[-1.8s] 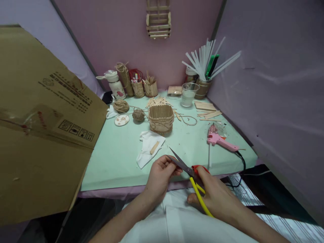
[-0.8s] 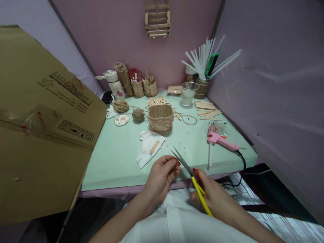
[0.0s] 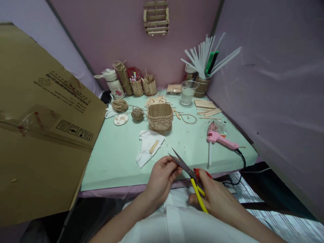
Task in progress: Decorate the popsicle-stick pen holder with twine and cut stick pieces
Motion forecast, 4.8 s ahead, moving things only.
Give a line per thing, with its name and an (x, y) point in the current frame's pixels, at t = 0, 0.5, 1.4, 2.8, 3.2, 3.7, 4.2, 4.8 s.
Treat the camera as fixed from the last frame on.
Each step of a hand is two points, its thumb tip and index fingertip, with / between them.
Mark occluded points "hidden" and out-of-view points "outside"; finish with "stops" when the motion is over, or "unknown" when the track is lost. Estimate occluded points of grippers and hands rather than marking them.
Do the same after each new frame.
right hand: (191, 195)/(197, 183) (192, 189)/(194, 185) (192, 191)/(195, 181) (195, 192)/(198, 182) (196, 194)/(198, 184) (194, 190)/(196, 184) stops

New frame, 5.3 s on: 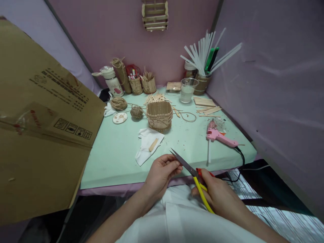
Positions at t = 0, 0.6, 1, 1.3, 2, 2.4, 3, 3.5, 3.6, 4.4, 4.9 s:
left hand: (181, 162)/(179, 160) (178, 159)/(176, 158) (179, 162)/(178, 159) (180, 162)/(179, 160) (177, 159)/(176, 158) (178, 159)/(176, 158) (179, 160)/(177, 159) (177, 160)/(174, 156) (178, 161)/(173, 154) (180, 162)/(177, 159) (177, 160)/(175, 158)

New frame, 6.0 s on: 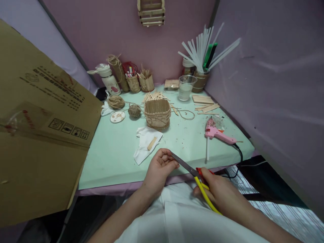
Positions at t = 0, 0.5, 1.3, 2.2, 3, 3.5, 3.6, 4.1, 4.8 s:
red and yellow handled scissors: (197, 175) (205, 159) (203, 154) (193, 170) (199, 166) (197, 168) (200, 164) (195, 165) (191, 169)
small cut popsicle-stick piece: (177, 162) (182, 163) (180, 163) (172, 160) (176, 160) (173, 157) (172, 156) (170, 157) (168, 158)
left hand: (178, 161)/(172, 155) (182, 162)/(176, 155) (181, 161)/(177, 156) (174, 160)/(170, 153) (176, 158)/(169, 152) (173, 156)/(167, 148) (172, 154)/(169, 151) (171, 157)/(168, 154) (169, 160)/(164, 150)
right hand: (195, 184)/(200, 182) (184, 167)/(189, 160) (187, 167)/(195, 164) (190, 186)/(196, 174) (196, 178)/(201, 175) (195, 183)/(200, 176) (196, 178)/(201, 176) (189, 175)/(194, 177) (189, 181)/(194, 173)

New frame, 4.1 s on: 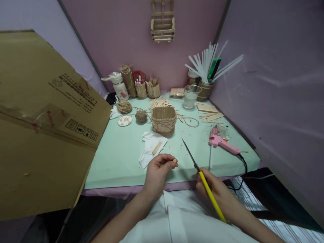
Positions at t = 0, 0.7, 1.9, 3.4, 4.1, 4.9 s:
red and yellow handled scissors: (199, 171) (195, 176) (198, 180) (195, 174) (195, 177) (196, 180)
left hand: (176, 162)/(174, 159) (174, 164)/(170, 155) (176, 169)/(169, 153) (173, 161)/(171, 159) (171, 162)/(168, 158) (172, 168)/(168, 158)
right hand: (193, 181)/(199, 184) (193, 187)/(198, 180) (195, 192)/(203, 186) (192, 187)/(198, 186) (193, 190)/(199, 185) (194, 191)/(200, 186)

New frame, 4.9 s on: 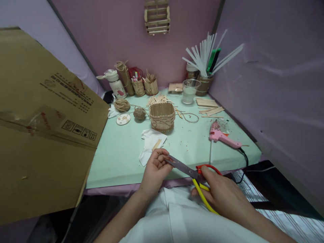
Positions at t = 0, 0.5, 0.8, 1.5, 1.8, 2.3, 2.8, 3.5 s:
red and yellow handled scissors: (196, 175) (200, 169) (198, 168) (196, 170) (196, 169) (199, 154) (195, 153) (195, 172)
small cut popsicle-stick piece: (172, 163) (174, 160) (172, 159) (170, 157) (169, 157) (183, 164) (184, 168) (182, 166)
left hand: (172, 165)/(168, 155) (174, 160)/(170, 157) (173, 159)/(172, 156) (170, 156)/(169, 155) (168, 156)/(168, 155) (181, 164)/(183, 162) (183, 169)/(184, 167) (181, 167)/(180, 166)
right hand: (194, 187)/(201, 181) (197, 181)/(203, 181) (194, 179)/(197, 180) (192, 181)/(197, 181) (193, 182)/(197, 182) (187, 161)/(190, 158) (186, 164)/(191, 160) (189, 173)/(188, 168)

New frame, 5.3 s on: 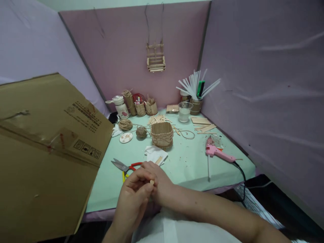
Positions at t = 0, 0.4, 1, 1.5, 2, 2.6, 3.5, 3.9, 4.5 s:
small cut popsicle-stick piece: (152, 182) (169, 164) (167, 162) (168, 166) (169, 167) (169, 167) (169, 168) (168, 166) (153, 158)
pink hot glue gun: (215, 151) (216, 150) (217, 150) (206, 175) (203, 175) (202, 175) (202, 176) (209, 170) (210, 154)
left hand: (154, 183)/(151, 179) (171, 164)/(169, 163) (168, 163)/(167, 161) (170, 165)/(169, 164) (171, 166)/(170, 166) (171, 167)/(170, 166) (171, 167)/(170, 167) (170, 166)/(168, 166) (155, 159)/(153, 158)
right hand: (143, 180)/(147, 182) (217, 151)/(217, 149) (218, 154)/(215, 150) (210, 183)/(199, 180) (208, 188)/(198, 180) (207, 186)/(199, 181) (207, 189)/(201, 182) (214, 180)/(205, 172) (203, 154)/(204, 136)

